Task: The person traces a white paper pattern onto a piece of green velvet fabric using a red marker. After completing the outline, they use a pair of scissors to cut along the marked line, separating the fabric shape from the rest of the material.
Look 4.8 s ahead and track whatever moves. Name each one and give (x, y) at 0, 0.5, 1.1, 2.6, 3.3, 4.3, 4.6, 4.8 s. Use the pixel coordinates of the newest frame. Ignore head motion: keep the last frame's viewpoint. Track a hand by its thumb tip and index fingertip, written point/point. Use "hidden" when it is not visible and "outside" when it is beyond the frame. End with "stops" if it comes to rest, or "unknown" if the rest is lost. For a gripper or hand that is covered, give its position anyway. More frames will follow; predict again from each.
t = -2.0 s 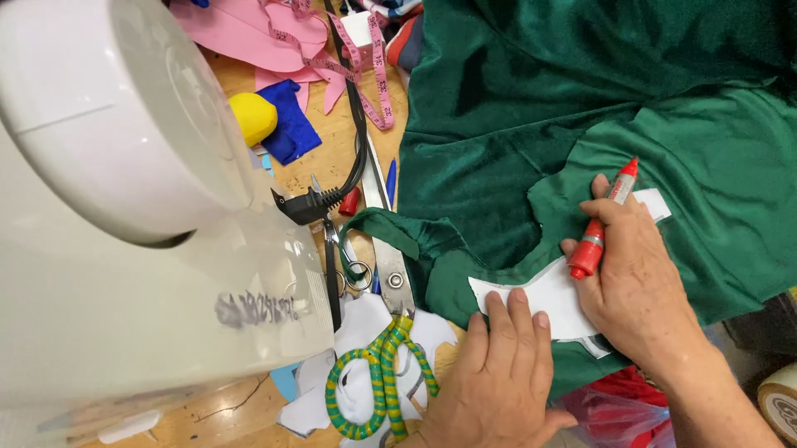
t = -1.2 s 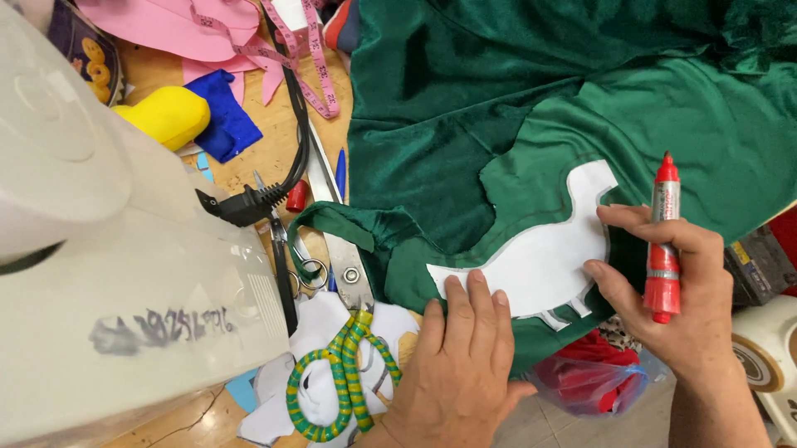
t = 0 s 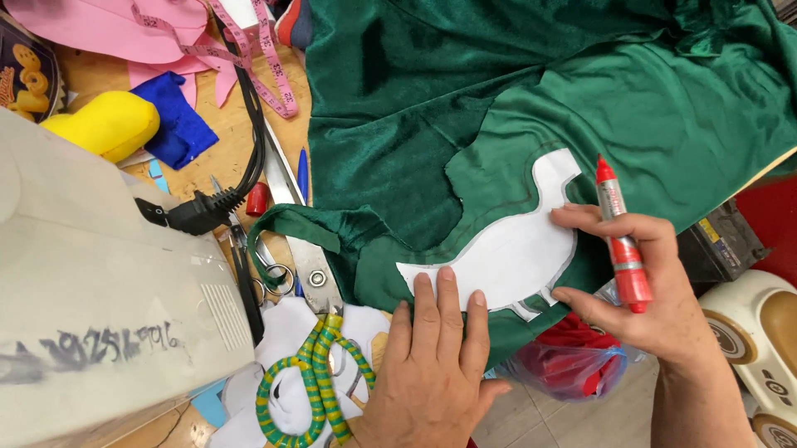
red marker: (620, 234) (610, 237) (607, 237) (572, 209) (590, 213) (453, 236) (454, 242) (452, 248)
white paper pattern: (511, 256) (503, 261) (503, 255) (477, 270) (476, 273) (517, 235) stops
left hand: (505, 388)/(479, 292) (506, 388)/(480, 297) (506, 394)/(482, 296) (478, 335)/(471, 309) (491, 346)/(482, 309) (477, 334)/(476, 315) (480, 337)/(479, 313) (515, 352)/(483, 310)
right hand: (557, 298)/(603, 237) (554, 297)/(591, 237) (551, 289)/(585, 237) (533, 257)/(544, 200) (553, 231)/(566, 198) (426, 266)/(440, 235) (428, 273)/(442, 239) (426, 278)/(442, 244)

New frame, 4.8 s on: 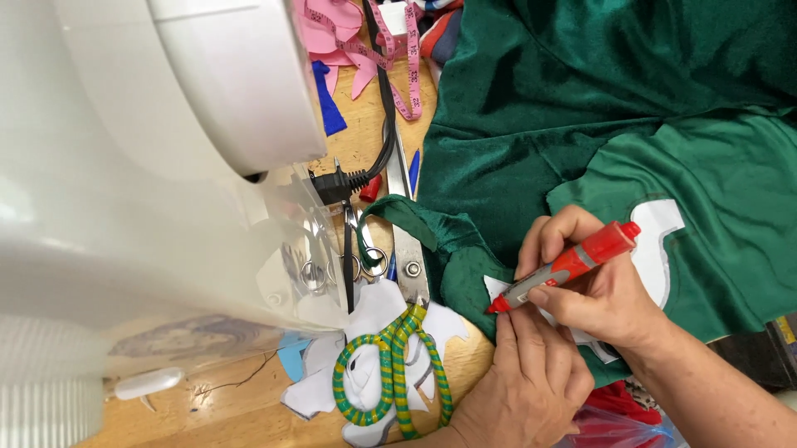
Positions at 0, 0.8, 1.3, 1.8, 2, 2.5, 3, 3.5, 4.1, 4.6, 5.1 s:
red marker: (564, 268) (559, 267) (562, 264) (561, 257) (562, 262) (562, 253) (565, 259) (565, 254) (590, 242) (593, 243) (573, 249)
left hand: (590, 389)/(563, 339) (588, 411)/(563, 335) (585, 378)/(563, 338) (588, 416)/(564, 338) (593, 421)/(565, 334) (600, 424)/(566, 341) (557, 360)/(559, 336) (549, 352)/(555, 331) (549, 349)/(558, 328) (554, 341)/(566, 326) (557, 339)/(565, 326)
right hand: (530, 290)/(554, 262) (524, 288)/(550, 261) (526, 283)/(552, 258) (524, 276)/(554, 252) (527, 281)/(555, 255) (527, 268)/(556, 248) (527, 276)/(557, 253) (532, 267)/(559, 247) (554, 255)/(583, 231) (555, 259)/(585, 236) (534, 259)/(564, 243)

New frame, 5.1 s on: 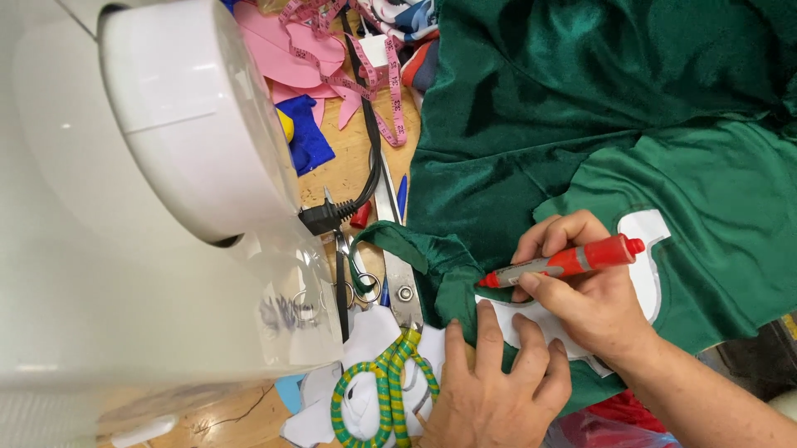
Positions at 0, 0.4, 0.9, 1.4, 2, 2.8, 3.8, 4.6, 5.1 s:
red marker: (560, 264) (587, 246) (558, 266) (553, 266) (548, 267) (558, 268) (551, 292) stops
left hand: (551, 355)/(558, 341) (550, 354)/(558, 341) (549, 355)/(558, 340) (549, 355)/(556, 339) (548, 356)/(556, 341) (546, 362)/(557, 344) (532, 389)/(533, 346) (535, 388)/(537, 354) (532, 387)/(537, 351)
right hand: (524, 275)/(552, 259) (552, 256)/(583, 235) (521, 279)/(549, 263) (515, 275)/(546, 258) (513, 280)/(540, 259) (523, 280)/(551, 261) (519, 314)/(540, 287) (524, 306)/(544, 279) (524, 315)/(542, 286)

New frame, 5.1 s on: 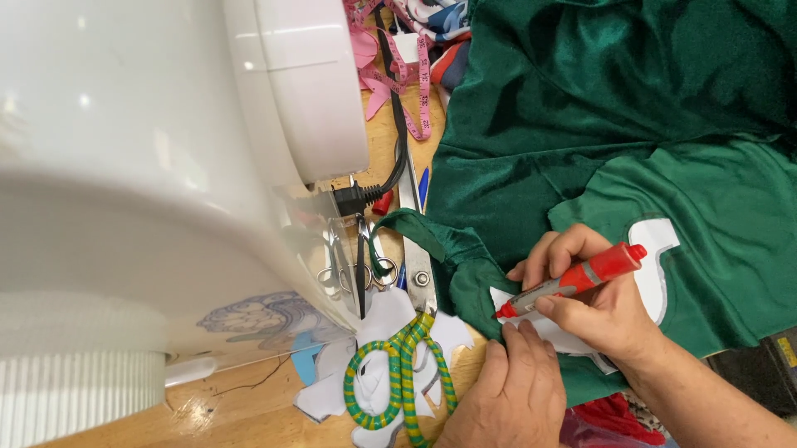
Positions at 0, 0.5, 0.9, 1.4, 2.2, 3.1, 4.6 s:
red marker: (570, 283) (576, 261) (685, 264) (791, 374) outside outside (738, 263)
white paper pattern: (560, 336) (560, 336) (560, 336) (560, 336) (560, 336) (614, 304) (652, 293)
left hand: (540, 375)/(546, 342) (581, 437)/(544, 338) outside/(546, 345) (573, 443)/(550, 338) (574, 393)/(552, 357) (519, 336)/(544, 315) (570, 318)/(567, 318)
right hand: (538, 303)/(557, 277) (548, 276)/(564, 252) (646, 271)/(673, 248) (752, 360)/(794, 357) outside (749, 277)/(792, 231) (726, 268)/(713, 259)

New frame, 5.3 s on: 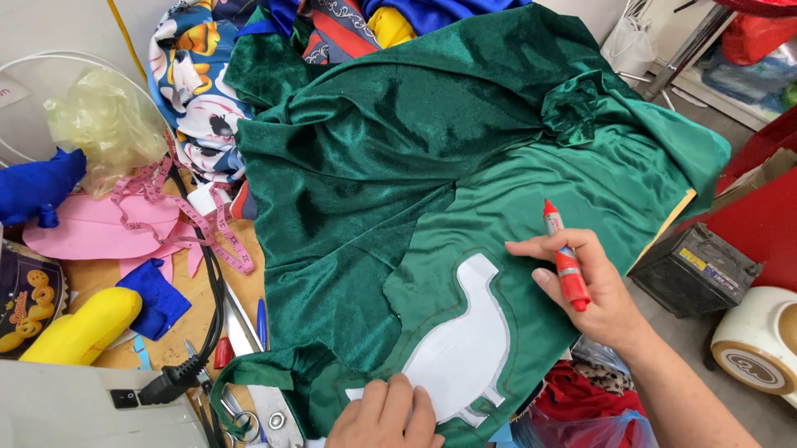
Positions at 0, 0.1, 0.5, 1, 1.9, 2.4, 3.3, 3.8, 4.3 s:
red marker: (564, 255) (561, 260) (537, 278) (538, 278) (539, 277) (550, 264) (531, 262) stops
white paper pattern: (456, 351) (455, 350) (456, 350) (463, 349) (491, 337) (493, 337) (493, 337) (502, 346) (505, 334)
left hand: (441, 426)/(417, 394) (446, 425)/(414, 394) (433, 440)/(415, 399) (441, 407)/(427, 401) (459, 337)/(476, 292) (476, 335)/(483, 278) (478, 368)/(476, 328) (467, 336)/(483, 285) (483, 328)/(488, 286)
right hand: (539, 274)/(544, 250) (538, 284)/(542, 259) (520, 300)/(501, 272) (525, 302)/(501, 276) (522, 299)/(512, 276) (526, 286)/(521, 260) (526, 279)/(506, 257) (529, 285)/(504, 261) (523, 280)/(506, 256)

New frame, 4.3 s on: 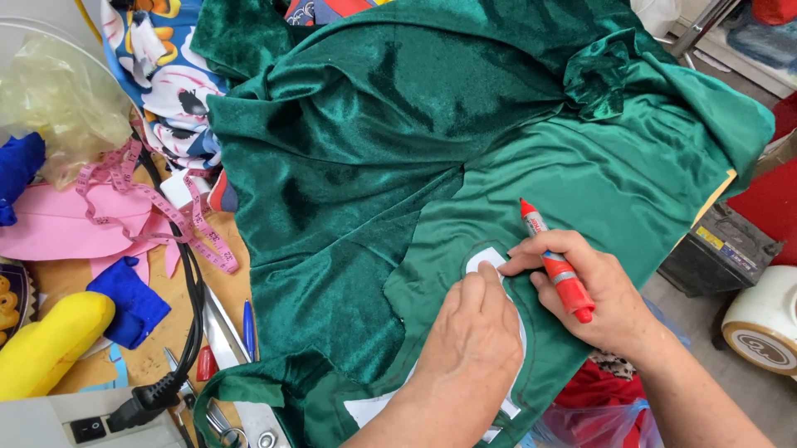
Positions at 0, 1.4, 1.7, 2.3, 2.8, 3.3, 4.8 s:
red marker: (554, 260) (535, 239) (534, 239) (535, 241) (533, 241) (563, 224) (560, 232)
white paper pattern: (519, 336) (483, 356) (486, 357) (486, 350) (513, 326) (490, 259) (493, 262)
left hand: (495, 329)/(500, 283) (477, 428)/(464, 354) (477, 435)/(465, 360) (477, 404)/(462, 346) (485, 328)/(487, 287) (505, 330)/(498, 293) (509, 341)/(502, 295)
right hand: (542, 279)/(523, 252) (505, 240)/(502, 224) (505, 241)/(502, 225) (505, 243)/(501, 226) (505, 243)/(500, 225) (531, 226)/(523, 203) (519, 239)/(546, 226)

